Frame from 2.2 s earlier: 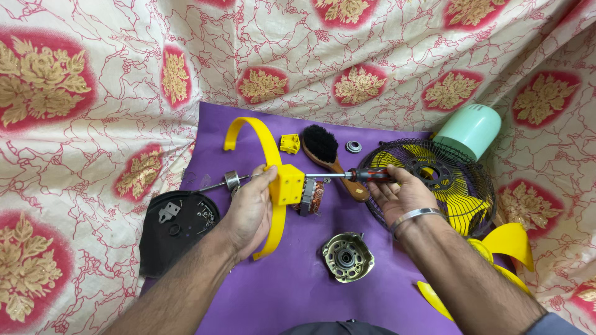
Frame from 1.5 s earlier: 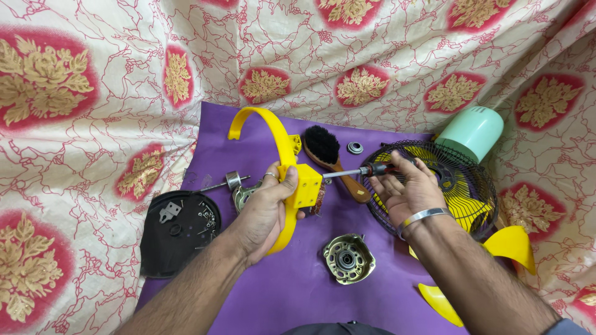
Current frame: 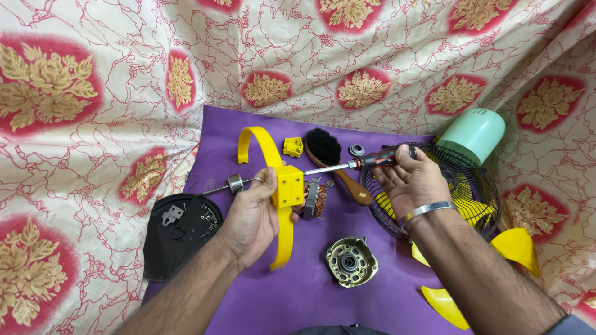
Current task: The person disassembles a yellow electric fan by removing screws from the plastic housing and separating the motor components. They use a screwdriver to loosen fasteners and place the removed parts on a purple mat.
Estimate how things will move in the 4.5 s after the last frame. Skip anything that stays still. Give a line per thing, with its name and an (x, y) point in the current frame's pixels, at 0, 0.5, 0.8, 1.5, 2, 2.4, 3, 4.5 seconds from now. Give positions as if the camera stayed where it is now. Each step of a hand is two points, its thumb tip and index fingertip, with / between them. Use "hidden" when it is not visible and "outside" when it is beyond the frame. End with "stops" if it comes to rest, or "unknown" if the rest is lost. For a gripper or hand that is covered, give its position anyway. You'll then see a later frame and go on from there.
yellow plastic bracket half: (296, 186) (291, 185) (292, 189) (291, 189) (290, 189) (290, 190) (287, 188) (292, 201)
yellow plastic bracket half: (283, 188) (277, 187) (278, 191) (276, 190) (276, 190) (275, 191) (272, 189) (279, 204)
left hand: (271, 170)/(286, 172) (265, 169)/(282, 171) (266, 173)/(284, 175) (265, 173)/(282, 176) (263, 173)/(282, 175) (263, 170)/(280, 178) (259, 171)/(279, 176) (268, 185)/(284, 183)
right hand: (402, 144)/(400, 148) (391, 148)/(397, 139) (397, 141)/(404, 143) (405, 140)/(414, 142) (401, 135)/(402, 138) (404, 131)/(408, 134) (396, 133)/(401, 131) (394, 144)/(410, 146)

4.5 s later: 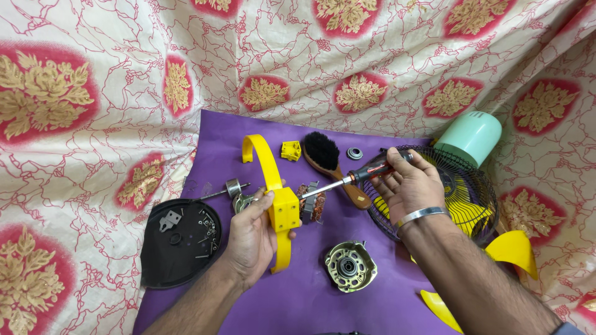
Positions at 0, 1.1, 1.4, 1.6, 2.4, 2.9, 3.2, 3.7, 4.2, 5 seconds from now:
screwdriver with black and red handle: (358, 177) (357, 175) (357, 177) (357, 175) (359, 189) (381, 210) (381, 210) (385, 198) (361, 170) (354, 175)
curved yellow plastic band: (272, 174) (272, 174) (272, 175) (272, 175) (280, 173) (316, 146) (319, 132) (322, 138) (275, 169) (271, 179)
yellow plastic bracket half: (292, 208) (293, 207) (293, 208) (293, 209) (302, 205) (344, 192) (347, 189) (344, 197) (286, 191) (283, 203)
yellow plastic bracket half: (279, 211) (280, 209) (280, 210) (279, 211) (287, 207) (331, 202) (332, 193) (329, 202) (271, 196) (269, 208)
left hand: (268, 193)/(284, 190) (268, 192)/(287, 190) (267, 192)/(287, 187) (267, 192)/(286, 186) (271, 185)/(299, 189) (330, 203)/(328, 161) (344, 214)/(307, 157) (349, 224)/(322, 164) (293, 204)/(285, 181) (297, 220)/(276, 194)
right hand: (394, 151)/(409, 153) (386, 157)/(396, 148) (392, 158)/(402, 153) (392, 156)/(400, 150) (397, 176)/(403, 174) (401, 206)/(395, 208) (399, 200)/(393, 209) (410, 193)/(403, 188) (400, 156)/(408, 153) (387, 157)/(401, 146)

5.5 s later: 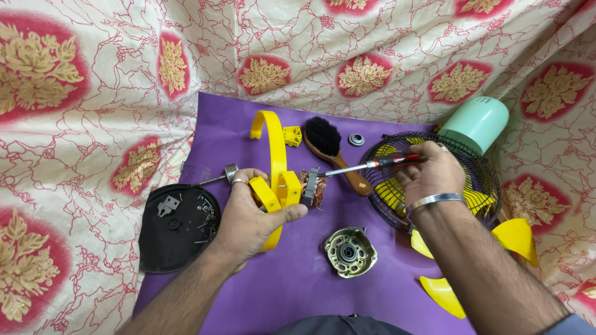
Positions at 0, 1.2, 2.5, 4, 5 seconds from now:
screwdriver with black and red handle: (377, 163) (365, 232) (368, 226) (355, 243) (350, 207)
curved yellow plastic band: (278, 163) (330, 154) (301, 168) (268, 178) (268, 178)
yellow plastic bracket half: (291, 187) (334, 194) (317, 191) (303, 199) (291, 224)
yellow plastic bracket half: (264, 194) (232, 218) (241, 220) stops
left hand: (301, 210)/(268, 180) (235, 218)/(241, 214) (323, 202)/(313, 190) (297, 197)/(304, 193) (297, 244)/(286, 211)
right hand: (417, 145)/(422, 143) (349, 185)/(341, 187) (332, 190)/(331, 195) (320, 198)/(317, 203) (378, 205)/(367, 208)

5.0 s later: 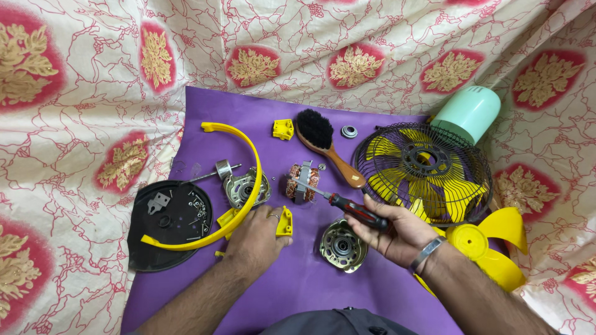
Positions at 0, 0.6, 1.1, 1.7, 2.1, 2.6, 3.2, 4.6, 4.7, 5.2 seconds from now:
screwdriver with black and red handle: (343, 204) (330, 194) (325, 175) (311, 173) (326, 166) (328, 182) (295, 225) (297, 212) stops
yellow plastic bracket half: (284, 222) (284, 208) (293, 211) (300, 207) (302, 209) (280, 190) (240, 197) (240, 184) (242, 185) (247, 186)
left hand: (290, 242)/(279, 209) (263, 201)/(286, 204) (272, 200)/(294, 206) (282, 192)/(295, 191) (295, 197)/(308, 194) (282, 188)/(283, 180) (232, 178)/(231, 182) (224, 167)/(226, 172) (226, 168)/(227, 172) (235, 170)/(235, 173)
right hand: (372, 202)/(361, 204) (328, 212)/(330, 213) (311, 200)/(314, 193) (309, 199)/(317, 189) (318, 195)/(320, 187) (321, 195)/(330, 210) (302, 241)/(304, 252) (314, 222)/(302, 226) (312, 221)/(302, 223) (316, 220)/(310, 229)

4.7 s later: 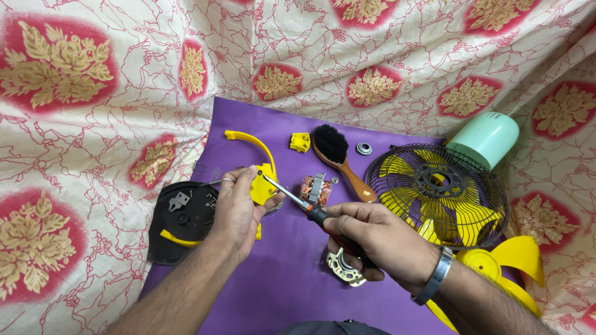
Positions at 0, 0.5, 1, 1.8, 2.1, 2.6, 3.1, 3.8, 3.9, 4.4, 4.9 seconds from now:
screwdriver with black and red handle: (316, 213) (317, 212) (324, 207) (321, 213) (323, 209) (319, 206) (327, 215) (327, 219) (326, 211) (322, 206) (317, 206)
yellow plastic bracket half: (264, 185) (269, 187) (270, 193) (271, 200) (270, 200) (267, 201) (269, 203) (266, 198) (267, 192) (264, 196) (265, 191)
left hand: (251, 168)/(251, 172) (259, 171)/(258, 173) (261, 181)/(261, 181) (263, 185)/(264, 189) (264, 186)/(264, 188) (262, 184)/(259, 189) (266, 189)/(263, 193) (264, 182)/(257, 185) (264, 182)/(259, 187) (254, 181)/(257, 185) (254, 177)/(259, 178)
right hand: (329, 223)/(318, 225) (333, 222)/(326, 231) (338, 206)/(338, 215) (333, 217)/(334, 232) (331, 218)/(342, 216) (330, 211)/(336, 210) (352, 209)/(344, 221) (351, 211)/(338, 219) (348, 209)/(338, 218) (347, 200)/(337, 187) (338, 216)/(336, 213)

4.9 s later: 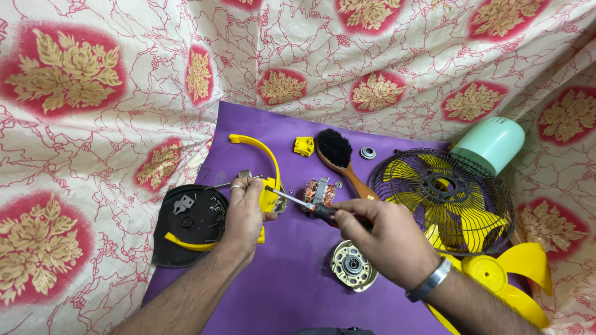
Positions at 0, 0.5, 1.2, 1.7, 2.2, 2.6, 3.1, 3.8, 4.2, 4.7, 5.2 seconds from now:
screwdriver with black and red handle: (320, 210) (328, 220) (333, 218) (322, 209) (318, 210) (323, 208) (326, 201) (328, 210) (332, 205) (329, 202) (328, 216)
right hand: (341, 221)/(340, 218) (346, 202)/(340, 221) (352, 199)/(337, 208) (337, 207)/(333, 204) (329, 226)/(330, 215) (343, 206)/(328, 214) (354, 196)/(338, 195) (341, 207)/(336, 225) (334, 220)/(346, 205) (335, 224)/(342, 199) (330, 225)/(340, 227)

